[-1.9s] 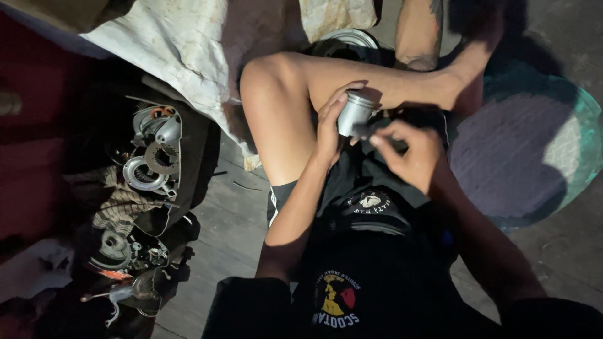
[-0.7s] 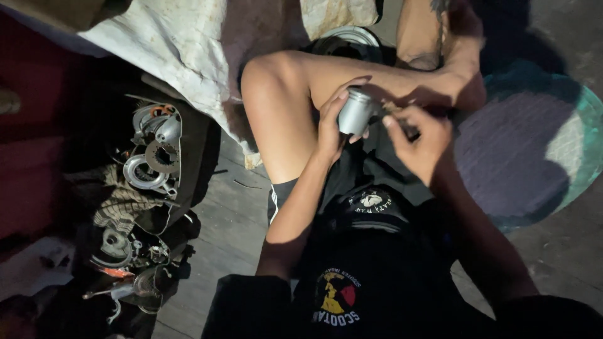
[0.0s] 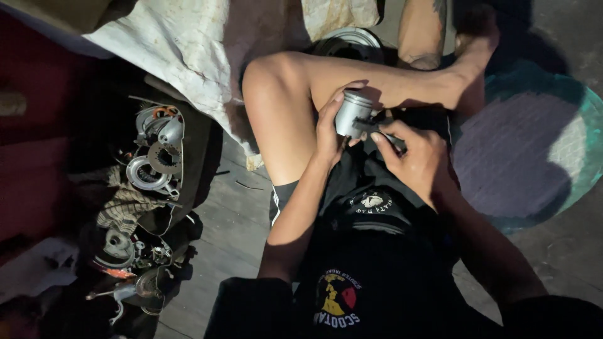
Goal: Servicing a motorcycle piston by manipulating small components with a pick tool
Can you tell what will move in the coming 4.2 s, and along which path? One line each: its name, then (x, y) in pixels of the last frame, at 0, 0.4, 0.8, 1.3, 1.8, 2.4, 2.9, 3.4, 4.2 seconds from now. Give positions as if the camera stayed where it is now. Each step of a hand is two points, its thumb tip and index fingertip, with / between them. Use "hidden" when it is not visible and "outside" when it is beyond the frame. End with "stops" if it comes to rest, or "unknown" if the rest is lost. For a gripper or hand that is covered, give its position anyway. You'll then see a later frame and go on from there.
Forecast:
small dark cleaning brush: (377, 131) (399, 108) (377, 125) (385, 124) (371, 132) (377, 132) (365, 138) (371, 133) (368, 130)
left hand: (340, 92)/(358, 81) (344, 92)/(365, 79) (343, 88)/(359, 81) (348, 86)/(365, 82) (344, 80)/(361, 93) (336, 79)/(355, 95) (332, 76)/(351, 94) (346, 74)/(353, 92) (334, 77)/(354, 98)
right hand: (379, 137)/(381, 134) (405, 116)/(400, 108) (377, 132)/(373, 130) (383, 127)/(381, 129) (374, 140)/(373, 137) (375, 138)/(373, 137) (368, 144)/(365, 143) (371, 138)/(370, 137) (373, 137)/(367, 135)

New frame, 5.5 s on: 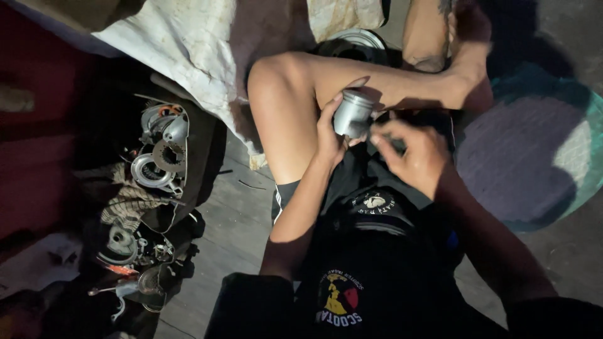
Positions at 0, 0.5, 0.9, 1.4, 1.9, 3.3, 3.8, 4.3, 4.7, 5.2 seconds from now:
silver metal piston: (353, 114) (354, 113) (355, 114) (353, 112) (352, 111) (359, 115) (360, 114) (363, 113) (366, 111) (367, 110)
small dark cleaning brush: (375, 133) (379, 127) (386, 120) (374, 132) (371, 134) (388, 124) (391, 129) (385, 134) (397, 119) (398, 122)
left hand: (339, 79)/(360, 100) (341, 79)/(363, 98) (342, 79)/(360, 100) (341, 77)/(359, 97) (339, 79)/(360, 98) (350, 91)/(369, 85) (351, 89)/(368, 81) (357, 105)/(366, 91) (366, 101)/(373, 85) (368, 99)/(375, 80)
right hand: (376, 139)/(375, 134) (377, 135)/(378, 129) (385, 126)/(384, 125) (376, 139)/(379, 133) (374, 139)/(373, 133) (382, 132)/(383, 127) (385, 134)/(385, 127) (382, 138)/(382, 133) (396, 125)/(396, 120) (391, 130)/(390, 124)

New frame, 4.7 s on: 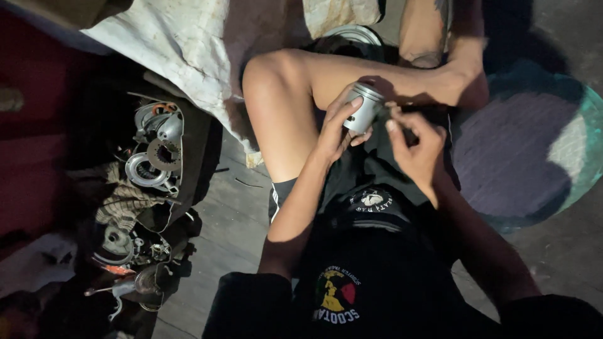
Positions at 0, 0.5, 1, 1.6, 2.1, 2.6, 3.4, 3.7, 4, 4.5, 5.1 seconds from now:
silver metal piston: (362, 108) (363, 108) (363, 110) (362, 111) (362, 110) (359, 111) (362, 112) (361, 110) (358, 108) (359, 108) (348, 106)
small dark cleaning brush: (393, 117) (394, 119) (396, 122) (391, 125) (393, 117) (389, 116) (383, 122) (396, 113) (395, 117) (395, 116) (379, 127)
left hand: (361, 98)/(369, 82) (364, 96)/(371, 77) (355, 90)/(367, 74) (356, 92)/(363, 73) (354, 98)/(362, 80) (354, 93)/(359, 78) (355, 92)/(368, 74) (352, 91)/(366, 75) (347, 85)/(366, 80) (350, 78)/(363, 93) (333, 74)/(354, 94)
right hand: (392, 122)/(392, 117) (387, 128)/(386, 122) (392, 128)/(394, 124) (385, 127)/(385, 123) (387, 120)/(387, 112) (385, 120)/(386, 112) (376, 125)/(375, 120) (392, 117)/(392, 110) (390, 120)/(390, 112) (394, 120)/(393, 114) (375, 129)/(375, 123)

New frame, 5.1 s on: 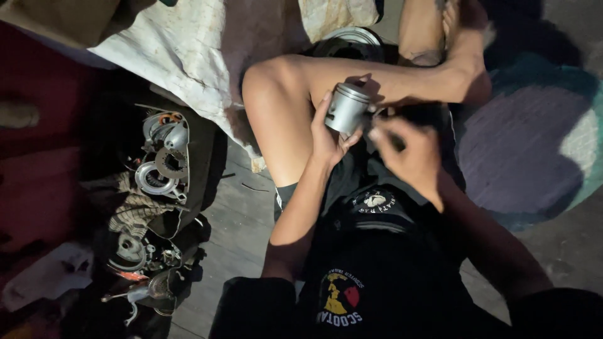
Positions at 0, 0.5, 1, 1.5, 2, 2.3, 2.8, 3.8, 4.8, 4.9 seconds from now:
small dark cleaning brush: (379, 128) (388, 113) (379, 122) (363, 131) (363, 129) (357, 132) (373, 118) (371, 119) (356, 130) (371, 117)
left hand: (330, 78)/(352, 96) (338, 105)/(354, 107) (333, 91)/(353, 99) (324, 95)/(348, 101) stops
right hand: (374, 131)/(374, 125) (385, 118)/(386, 111) (375, 127)/(377, 123) (364, 134)/(364, 132) (363, 133)/(362, 130) (353, 135)/(354, 133) (368, 121)/(368, 118) (368, 124)/(370, 121) (355, 134)/(356, 132) (368, 121)/(371, 119)

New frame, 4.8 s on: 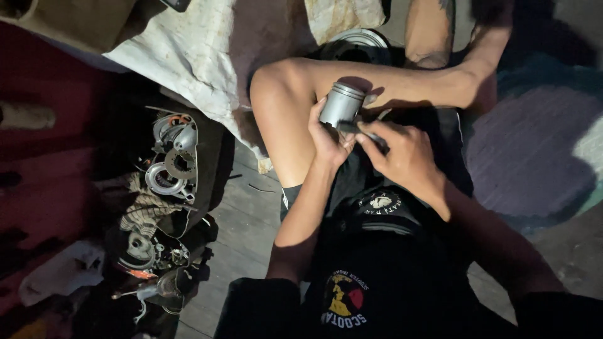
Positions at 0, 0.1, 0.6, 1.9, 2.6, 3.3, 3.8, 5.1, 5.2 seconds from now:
silver metal piston: (342, 105) (345, 104) (352, 107) (367, 115) (360, 112) (362, 112) (367, 103) stops
small dark cleaning brush: (361, 132) (376, 119) (371, 128) (389, 132) (397, 118) (380, 135) (385, 130) (401, 116) (395, 122)
left hand: (323, 99)/(350, 104) (327, 97)/(353, 103) (339, 93)/(358, 100) (362, 109)/(363, 87) (351, 94)/(365, 84) (340, 87)/(360, 80) (352, 93)/(365, 76) (372, 102)/(368, 73) (369, 103)/(365, 75)
right hand: (360, 136)/(361, 133) (373, 123)/(376, 121) (373, 135)/(374, 131) (386, 137)/(385, 130) (391, 122)/(391, 116) (378, 137)/(380, 132) (383, 135)/(382, 129) (404, 122)/(400, 123) (398, 129)/(395, 128)

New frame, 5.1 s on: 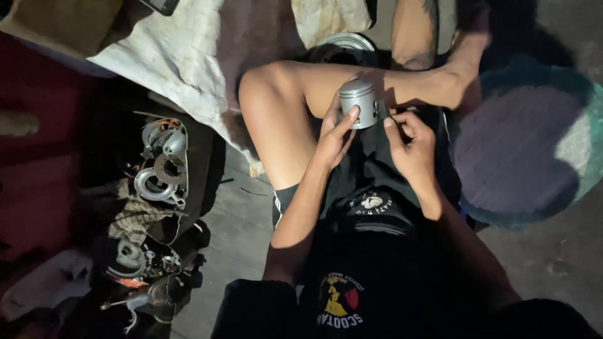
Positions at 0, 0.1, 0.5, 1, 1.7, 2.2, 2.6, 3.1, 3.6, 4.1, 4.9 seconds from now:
silver metal piston: (359, 105) (355, 106) (357, 106) (356, 107) (354, 106) (353, 103) (357, 106) (356, 110) (347, 112) stops
small dark cleaning brush: (389, 117) (383, 122) (376, 129) (385, 125) (381, 123) (379, 124) (384, 122) (400, 118) (362, 134) (376, 125) (380, 117)
left hand: (359, 103)/(355, 74) (356, 104)/(352, 77) (361, 103)/(354, 75) (361, 105)/(355, 75) (358, 102)/(352, 74) (354, 101)/(352, 74) (359, 104)/(353, 76) (361, 109)/(353, 79) (331, 90)/(355, 104) (335, 93)/(350, 108) (336, 92)/(352, 103)
right hand: (392, 122)/(388, 124) (387, 129)/(384, 128) (378, 138)/(377, 135) (389, 131)/(387, 131) (386, 130)/(383, 131) (381, 133)/(381, 131) (387, 129)/(385, 129) (404, 124)/(403, 122) (359, 139)/(353, 132) (374, 125)/(370, 120) (379, 119)/(375, 112)

